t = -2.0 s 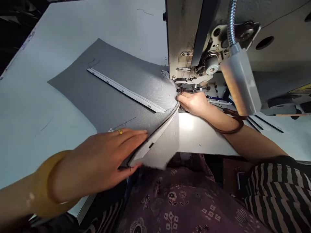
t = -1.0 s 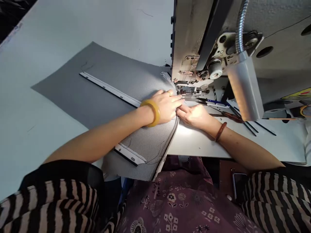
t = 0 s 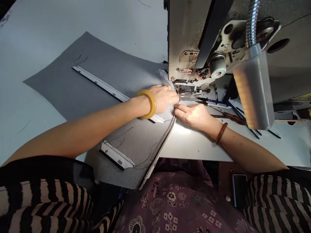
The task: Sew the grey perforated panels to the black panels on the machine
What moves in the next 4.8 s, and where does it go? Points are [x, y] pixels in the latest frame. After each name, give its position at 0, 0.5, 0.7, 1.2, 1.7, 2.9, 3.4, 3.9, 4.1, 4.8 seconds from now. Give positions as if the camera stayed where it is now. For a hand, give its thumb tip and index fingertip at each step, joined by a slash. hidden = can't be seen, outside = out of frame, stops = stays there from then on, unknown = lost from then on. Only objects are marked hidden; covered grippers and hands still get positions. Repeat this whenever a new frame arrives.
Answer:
grey fabric panel with white plastic strips: [111, 100] [107, 102] [106, 102] [107, 103] [108, 104] [107, 106] [106, 106] [105, 104] stops
left hand: [168, 101]/[172, 103] [176, 105]/[173, 104] [176, 105]/[174, 104] [175, 102]/[174, 103] [172, 100]/[171, 102] [175, 104]/[175, 98] stops

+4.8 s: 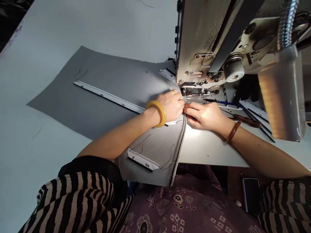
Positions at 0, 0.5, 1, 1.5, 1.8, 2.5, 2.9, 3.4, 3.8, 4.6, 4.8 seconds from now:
grey fabric panel with white plastic strips: [113, 107] [110, 106] [110, 102] [113, 101] [114, 98] [115, 89] [116, 87] [117, 85] [114, 84] [69, 122] [33, 144]
left hand: [181, 105]/[179, 106] [182, 111]/[178, 110] [182, 107]/[180, 104] [181, 115]/[180, 113] [179, 109]/[179, 108] [177, 98]/[178, 97] [176, 96]/[177, 95] [174, 97]/[178, 95] [174, 96]/[178, 94] [121, 153]/[128, 152] [62, 186]/[87, 171]
right hand: [188, 116]/[185, 113] [189, 120]/[186, 118] [189, 120]/[186, 118] [190, 123]/[187, 122] [189, 122]/[187, 121] [189, 118]/[185, 114] [189, 117]/[186, 113] [188, 118]/[184, 114] [188, 117]/[185, 113] [181, 116]/[180, 111] [144, 128]/[134, 114]

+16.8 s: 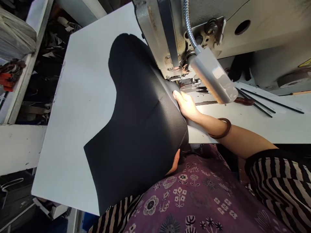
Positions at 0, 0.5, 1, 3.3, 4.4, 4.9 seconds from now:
large black panel with sewn side piece: [138, 126] [104, 129] [78, 130] [161, 129] [123, 114] [124, 105]
small grey perforated panel: hidden hidden hidden outside [157, 126] [160, 126]

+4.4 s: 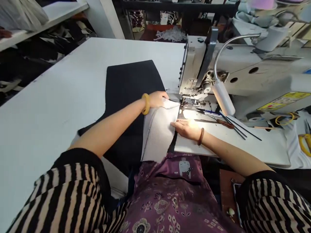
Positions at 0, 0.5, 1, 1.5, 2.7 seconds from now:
large black panel with sewn side piece: [129, 113] [132, 105] [134, 107] stops
small grey perforated panel: [158, 131] [160, 133] [158, 141] [157, 142] [155, 144]
left hand: [162, 104]/[167, 100] [168, 105]/[173, 107] [169, 110]/[174, 113] [169, 110]/[174, 113] [167, 114]/[177, 115]
right hand: [174, 125]/[170, 126] [174, 124]/[172, 126] [172, 132]/[171, 135] stops

